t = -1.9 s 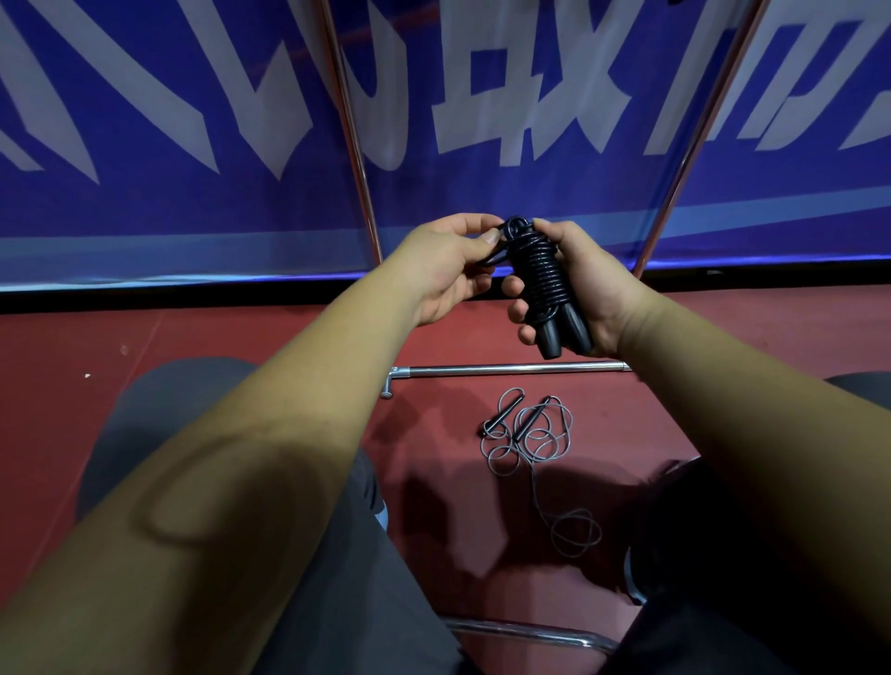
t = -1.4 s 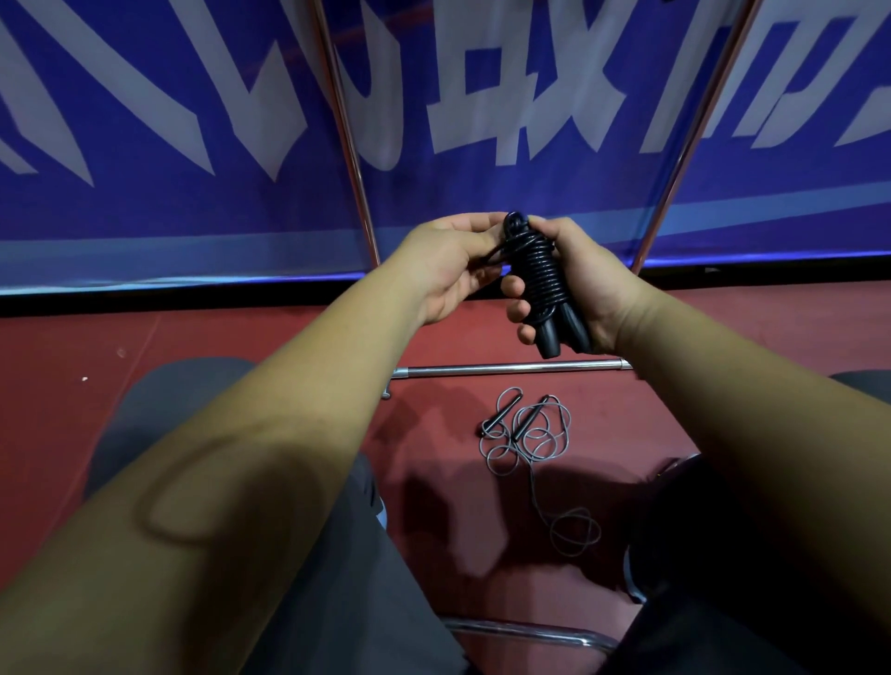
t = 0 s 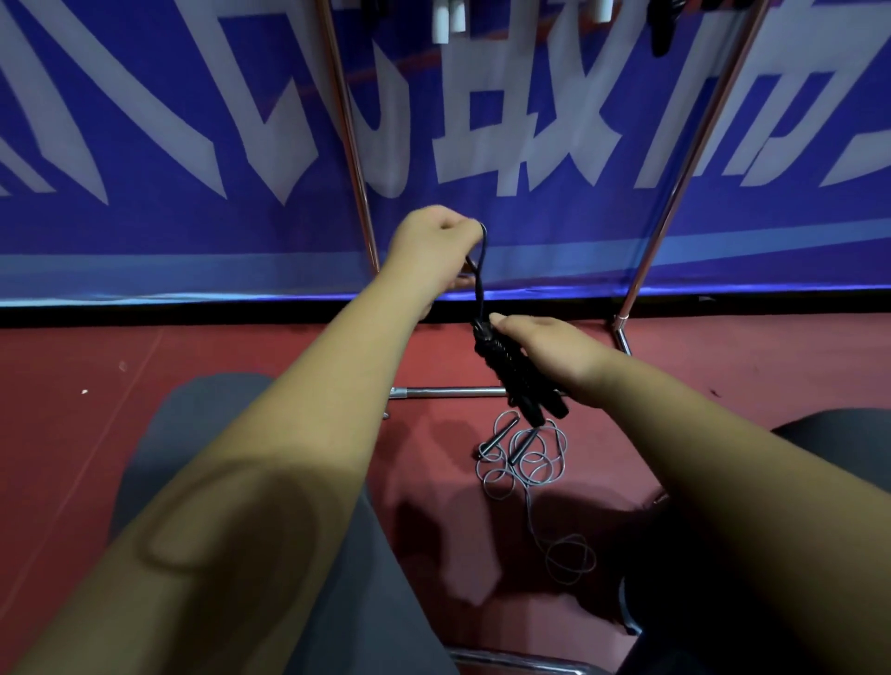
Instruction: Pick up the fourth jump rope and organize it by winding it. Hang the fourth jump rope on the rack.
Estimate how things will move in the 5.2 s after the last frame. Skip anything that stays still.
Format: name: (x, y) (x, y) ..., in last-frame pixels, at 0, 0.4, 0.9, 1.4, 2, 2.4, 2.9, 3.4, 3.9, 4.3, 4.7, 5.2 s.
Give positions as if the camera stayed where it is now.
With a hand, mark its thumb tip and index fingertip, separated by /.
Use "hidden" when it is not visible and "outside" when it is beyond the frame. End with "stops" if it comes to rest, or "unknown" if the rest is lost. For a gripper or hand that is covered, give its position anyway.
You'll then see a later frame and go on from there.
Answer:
black coiled jump rope: (515, 369) (499, 328) (524, 198) outside (447, 0) stops
gray jump rope with black handles: (521, 457) (521, 457) (521, 457) (521, 457) (521, 457) (521, 457) (524, 451) (519, 460) (519, 455) (531, 458) (545, 392) (558, 300)
left hand: (473, 238)/(472, 245) (489, 220)/(492, 224) outside outside outside (467, 293)/(472, 293) (503, 465)/(495, 452) (486, 450)/(483, 442) (502, 444)/(492, 436) (509, 449)/(496, 447) (540, 391)/(528, 392) (540, 326)/(509, 287)
right hand: (493, 318)/(483, 346) (500, 285)/(506, 284) (552, 42)/(556, 60) outside outside (513, 270)/(506, 279) (549, 469)/(557, 477) (526, 434)/(529, 446) (531, 440)/(541, 451) (545, 472)/(552, 473) (529, 369)/(540, 383) (552, 293)/(549, 304)

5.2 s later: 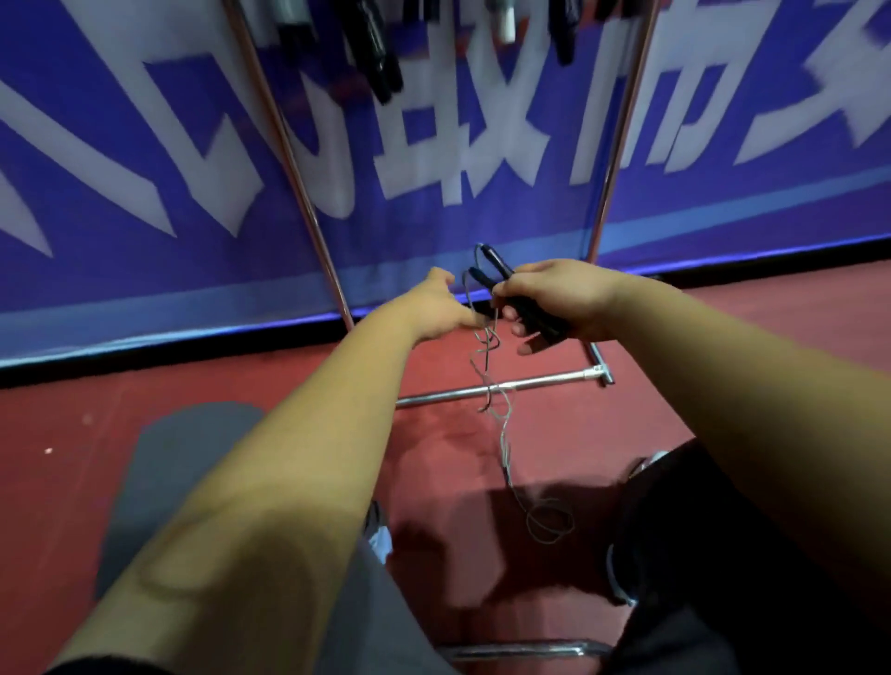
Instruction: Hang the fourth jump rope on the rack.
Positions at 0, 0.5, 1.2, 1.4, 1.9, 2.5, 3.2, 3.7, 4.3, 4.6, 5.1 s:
gray jump rope with black handles: (508, 295) outside outside (489, 83) (498, 171) (483, 181) (480, 192) (478, 195) (506, 177) (567, 148) (600, 146)
left hand: (493, 322)/(461, 289) (474, 256)/(470, 264) (468, 144)/(470, 96) (459, 148)/(464, 166) (473, 181)/(478, 193) (461, 201)/(471, 192) (478, 194)/(460, 194) (477, 211)/(458, 195) (449, 236)/(457, 229) (521, 259)/(519, 252) (528, 274)/(533, 284)
right hand: (496, 290)/(495, 301) outside (474, 152)/(486, 165) (481, 206)/(495, 215) (487, 233)/(485, 252) (499, 255)/(478, 243) (468, 261)/(458, 261) (457, 264)/(458, 262) (483, 220)/(483, 230) (535, 188)/(529, 192) (545, 190)/(552, 177)

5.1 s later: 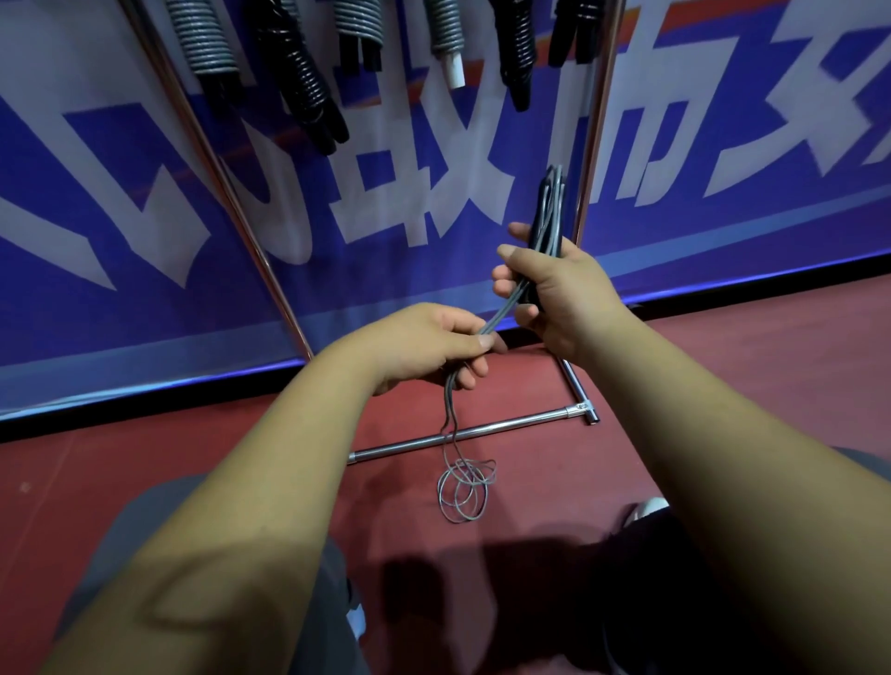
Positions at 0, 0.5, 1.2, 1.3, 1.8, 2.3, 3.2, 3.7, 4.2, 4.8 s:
gray jump rope with black handles: (543, 239) (509, 255) (455, 415) (464, 407) (491, 297) (500, 275) (475, 290) (490, 277) (496, 274) (462, 399)
left hand: (491, 340)/(498, 350) (436, 349)/(444, 358) (466, 349)/(468, 330) (460, 349)/(462, 332) (429, 337)/(443, 343) (475, 295)/(466, 320) (444, 241)/(462, 254) (457, 241)/(462, 281) (446, 352)/(462, 364) (471, 335)/(479, 329)
right hand: (504, 250)/(512, 234) (478, 279)/(473, 261) (477, 472)/(461, 480) (478, 450)/(475, 457) (465, 321)/(470, 316) (491, 272)/(482, 284) (464, 311)/(478, 309) (482, 302)/(498, 299) (491, 280)/(487, 294) (476, 430)/(461, 422)

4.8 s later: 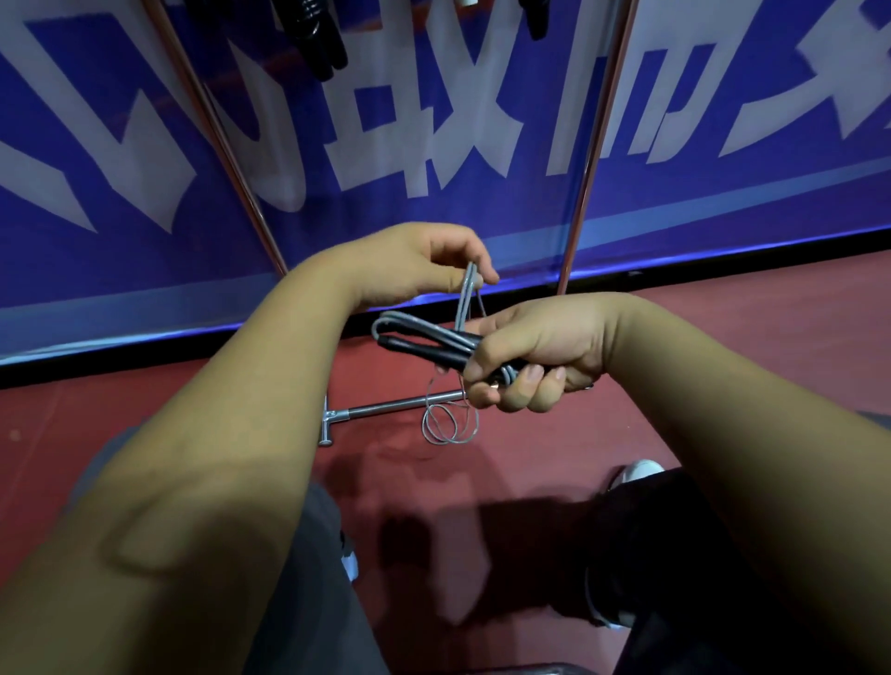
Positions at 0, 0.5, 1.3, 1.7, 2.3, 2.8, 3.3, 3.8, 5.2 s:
gray jump rope with black handles: (462, 349) (485, 290) (518, 227) (516, 224) (520, 214) (464, 289) (485, 302) (508, 242) (480, 343)
left hand: (474, 283)/(482, 277) (460, 273)/(463, 270) (453, 276)/(463, 284) (455, 292)/(457, 305) (450, 299)/(454, 302) (464, 263)/(486, 252) (459, 283)/(480, 268) (459, 260)/(464, 274) (463, 295)/(480, 285)
right hand: (476, 380)/(461, 372) (491, 316)/(490, 306) (517, 206)/(497, 230) (514, 229)/(474, 230) (511, 212)/(500, 227) (476, 324)/(493, 340) (485, 332)/(490, 332) (515, 193)/(484, 252) (464, 341)/(469, 357)

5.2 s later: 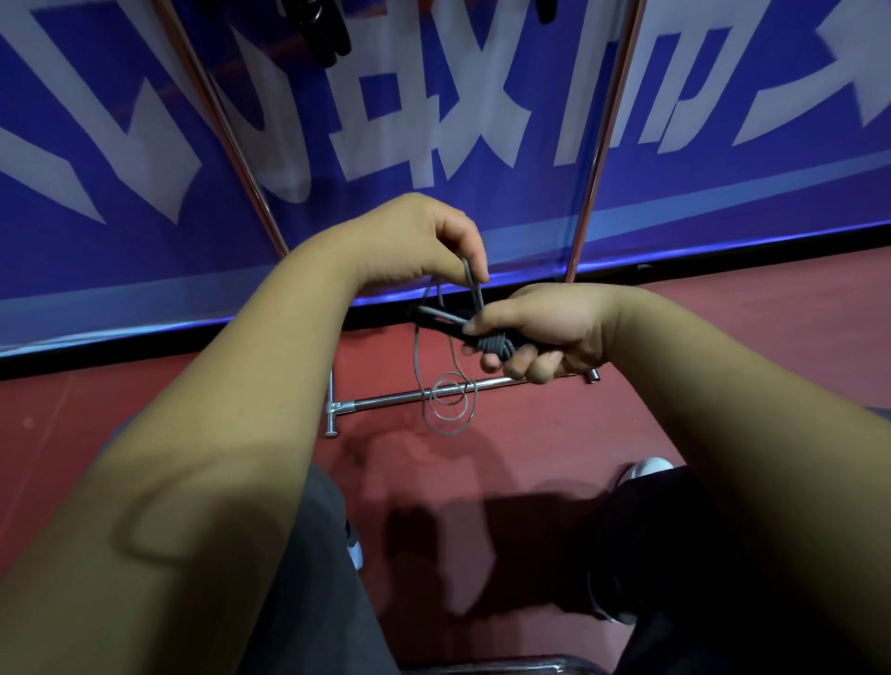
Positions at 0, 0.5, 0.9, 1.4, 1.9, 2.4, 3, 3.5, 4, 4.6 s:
gray jump rope with black handles: (484, 334) (486, 261) (511, 247) (510, 245) (481, 285) (482, 330) (495, 254) (509, 257) (509, 247) (513, 234)
left hand: (467, 286)/(485, 275) (440, 296)/(436, 310) (480, 243)/(477, 254) (450, 298)/(456, 301) (441, 300)/(458, 304) (475, 279)/(482, 263) (453, 278)/(426, 287) (460, 237)/(469, 256) (466, 255)/(461, 285) (447, 270)/(443, 296)
right hand: (468, 332)/(473, 349) (479, 245)/(479, 272) (512, 219)/(501, 258) (507, 231)/(513, 251) (480, 275)/(466, 303) (471, 319)/(469, 348) (494, 219)/(482, 263) (504, 223)/(494, 256) (508, 219)/(494, 252) (508, 209)/(506, 234)

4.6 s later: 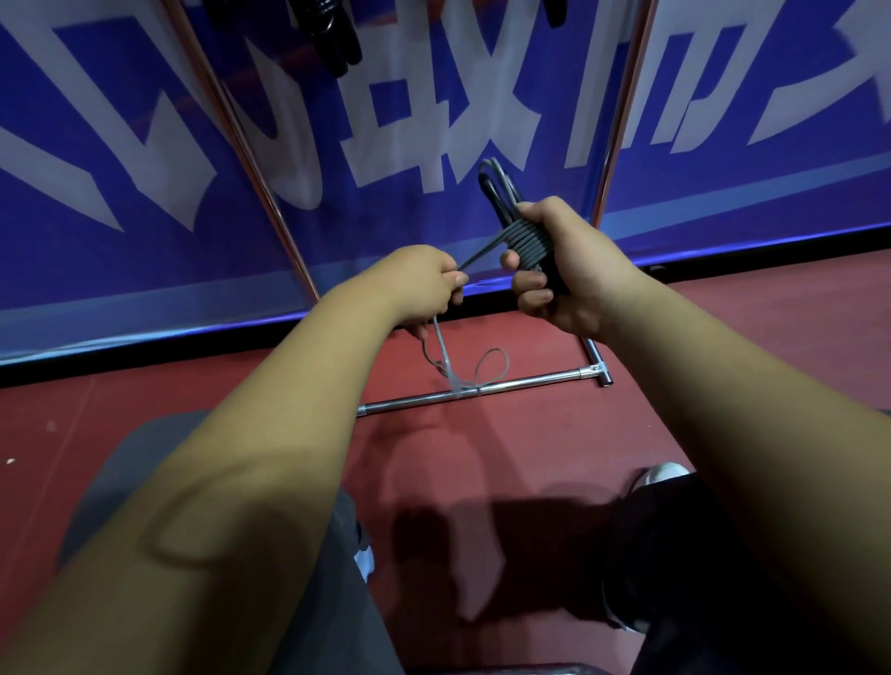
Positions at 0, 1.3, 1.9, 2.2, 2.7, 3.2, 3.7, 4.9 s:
gray jump rope with black handles: (523, 238) (511, 283) (524, 264) (525, 256) (517, 274) (495, 328) (509, 275) (500, 300)
left hand: (458, 275)/(453, 301) (468, 308)/(449, 291) (475, 254)/(478, 260) (466, 305)/(470, 308) (469, 285)/(462, 299) (479, 260)/(480, 246) (456, 300)/(438, 284) (454, 296)/(439, 295)
right hand: (519, 213)/(517, 239) (506, 244)/(495, 280) (517, 228)/(508, 262) (521, 229)/(509, 260) (504, 245)/(490, 289) (470, 304)/(465, 337) (503, 237)/(493, 270) (479, 272)/(469, 319)

